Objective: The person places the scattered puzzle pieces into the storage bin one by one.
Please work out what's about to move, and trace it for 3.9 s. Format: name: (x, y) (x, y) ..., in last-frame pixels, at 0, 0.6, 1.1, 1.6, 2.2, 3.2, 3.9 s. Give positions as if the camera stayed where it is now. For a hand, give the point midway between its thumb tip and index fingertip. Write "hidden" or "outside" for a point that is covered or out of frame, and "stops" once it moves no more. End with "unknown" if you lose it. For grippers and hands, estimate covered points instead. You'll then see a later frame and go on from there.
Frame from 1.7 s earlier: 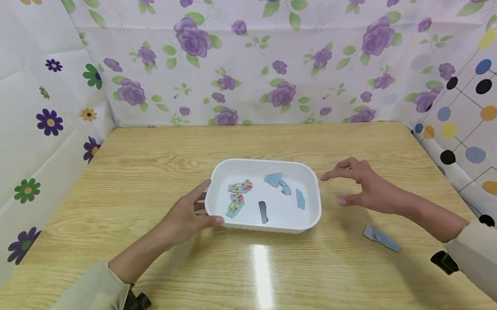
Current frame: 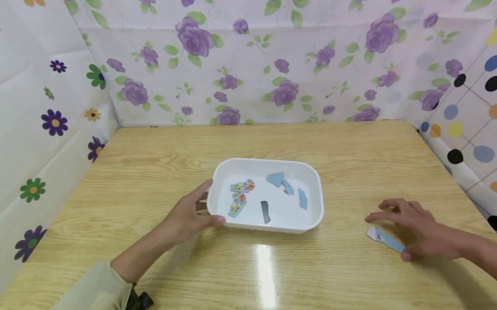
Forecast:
long light blue and pink puzzle piece: (386, 239) (385, 239) (384, 226) (376, 213) (365, 203) (317, 193) (290, 198)
right hand: (375, 236) (376, 238) (375, 226) (368, 214) (358, 205) (312, 195) (286, 198)

